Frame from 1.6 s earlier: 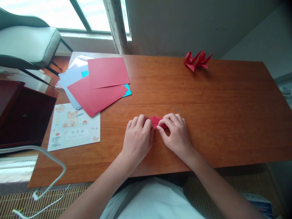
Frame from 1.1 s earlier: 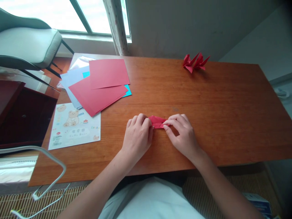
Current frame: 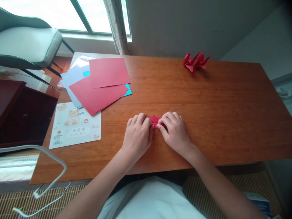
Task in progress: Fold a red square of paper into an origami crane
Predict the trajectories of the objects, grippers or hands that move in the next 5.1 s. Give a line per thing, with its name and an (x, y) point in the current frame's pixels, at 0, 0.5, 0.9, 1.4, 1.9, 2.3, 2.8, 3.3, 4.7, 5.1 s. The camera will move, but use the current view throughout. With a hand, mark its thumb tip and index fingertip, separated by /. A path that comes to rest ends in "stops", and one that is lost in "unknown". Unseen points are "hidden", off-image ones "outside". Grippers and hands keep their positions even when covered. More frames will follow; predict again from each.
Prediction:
left hand: (152, 125)/(150, 128) (152, 125)/(150, 128) (152, 124)/(149, 127) (151, 125)/(147, 127) (151, 125)/(147, 127) (142, 127)/(147, 124) (152, 125)/(149, 123) (145, 128)/(148, 123) (147, 131)/(155, 124) (148, 132)/(153, 130)
right hand: (158, 124)/(160, 127) (158, 125)/(160, 127) (155, 123)/(159, 127) (156, 123)/(159, 126) (156, 123)/(159, 126) (156, 123)/(159, 126) (161, 125)/(163, 122) (162, 118)/(158, 114) (162, 134)/(156, 131) (162, 132)/(155, 130)

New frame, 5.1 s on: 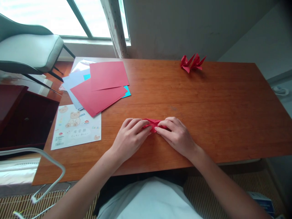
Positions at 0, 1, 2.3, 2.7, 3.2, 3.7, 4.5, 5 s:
left hand: (147, 132)/(152, 129) (149, 131)/(154, 128) (151, 126)/(152, 128) stops
right hand: (161, 132)/(154, 130) (160, 130)/(155, 129) (159, 124)/(159, 128) (160, 125)/(159, 128) (160, 126)/(159, 127) (160, 126)/(159, 127) (169, 126)/(170, 128) (158, 125)/(158, 128)

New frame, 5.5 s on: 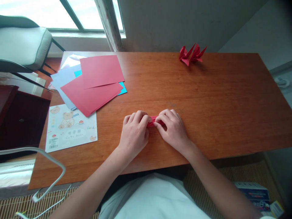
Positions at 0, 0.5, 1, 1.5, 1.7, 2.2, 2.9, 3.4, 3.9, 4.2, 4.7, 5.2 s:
partly folded red origami paper: (152, 121) (153, 121) (148, 122) (148, 123) (148, 123) (151, 114) (151, 106) (150, 104) (148, 102) (148, 99) (146, 99) (148, 101)
left hand: (144, 126)/(149, 124) (148, 125)/(151, 122) (131, 126)/(138, 116) (134, 127)/(135, 121) (135, 128)/(135, 119) (151, 120)/(153, 119) (154, 109)/(152, 108) (150, 106)/(154, 111) (149, 109)/(151, 110) (150, 109)/(154, 110) (149, 108)/(154, 106) (148, 111)/(154, 108)
right hand: (156, 122)/(157, 124) (157, 122)/(158, 125) (157, 121)/(154, 119) (156, 124)/(155, 123) (155, 124)/(155, 124) (152, 117)/(154, 117) (153, 105)/(153, 107) (154, 105)/(156, 103) (153, 107)/(153, 108) (153, 107)/(150, 106) (151, 108)/(147, 105) (155, 106)/(151, 105)

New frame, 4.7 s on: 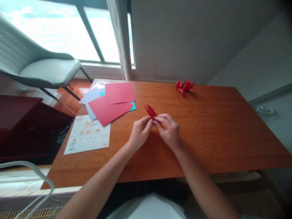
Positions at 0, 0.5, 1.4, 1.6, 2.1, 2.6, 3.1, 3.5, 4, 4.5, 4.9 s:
partly folded red origami paper: (152, 114) (154, 117) (157, 117) (155, 118) (155, 116) (155, 117) (154, 118) (154, 119) (157, 122) (158, 126) (160, 125)
left hand: (154, 121)/(158, 121) (153, 124)/(158, 122) (154, 120)/(153, 118) (154, 122)/(151, 120) (157, 125)/(156, 123) (153, 123)/(154, 120) (154, 120)/(151, 117) (154, 120)/(151, 119) (160, 125)/(158, 125) (163, 129)/(161, 132) (165, 132)/(163, 135)
right hand: (156, 122)/(153, 119) (158, 120)/(155, 119) (158, 120)/(157, 117) (157, 121)/(157, 119) (156, 121)/(156, 120) (156, 120)/(156, 120) (156, 121)/(155, 120) (156, 121)/(155, 120) (157, 121)/(157, 123) (158, 120)/(158, 124) (160, 117)/(162, 124)

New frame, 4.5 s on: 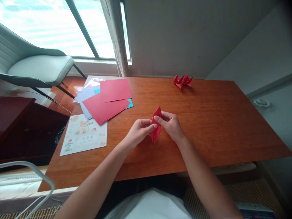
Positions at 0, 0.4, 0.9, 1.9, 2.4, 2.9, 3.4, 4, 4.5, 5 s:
partly folded red origami paper: (156, 123) (158, 122) (162, 119) (155, 121) (153, 120) (153, 119) (155, 120) (155, 118) (155, 121) (153, 118)
left hand: (161, 126)/(159, 129) (163, 129)/(161, 132) (165, 133)/(164, 131) (157, 125)/(158, 128) (155, 121)/(157, 128) (157, 123)/(158, 122) (155, 124)/(158, 121) (157, 123)/(158, 124) (160, 125)/(160, 124) (154, 118)/(158, 121)
right hand: (155, 117)/(156, 121) (158, 114)/(160, 121) (163, 110)/(163, 116) (160, 114)/(159, 113) (156, 120)/(151, 117) (155, 119)/(156, 114) (159, 121)/(155, 123) (158, 119)/(156, 118) (159, 116)/(158, 116) (159, 116)/(160, 107)

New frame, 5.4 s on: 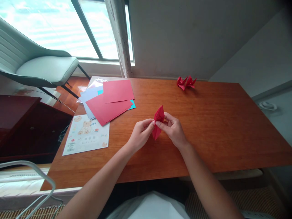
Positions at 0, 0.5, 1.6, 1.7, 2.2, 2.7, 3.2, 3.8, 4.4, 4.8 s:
partly folded red origami paper: (158, 122) (159, 121) (155, 118) (155, 118) (155, 121) (156, 122) (150, 120) (149, 121) (151, 122) (153, 124)
left hand: (158, 123)/(160, 128) (158, 123)/(157, 123) (151, 120)/(151, 118) (152, 121)/(151, 119) (156, 121)/(151, 119) (158, 122)/(158, 123) (152, 117)/(154, 119) (152, 118)/(153, 119) (151, 117)/(152, 122) (155, 120)/(157, 123)
right hand: (156, 122)/(156, 121) (158, 120)/(156, 119) (158, 121)/(159, 121) (158, 122)/(159, 122) (158, 120)/(161, 114) (158, 119)/(158, 116) (158, 125)/(153, 119) (155, 126)/(150, 122) (156, 125)/(151, 123) (156, 124)/(154, 123)

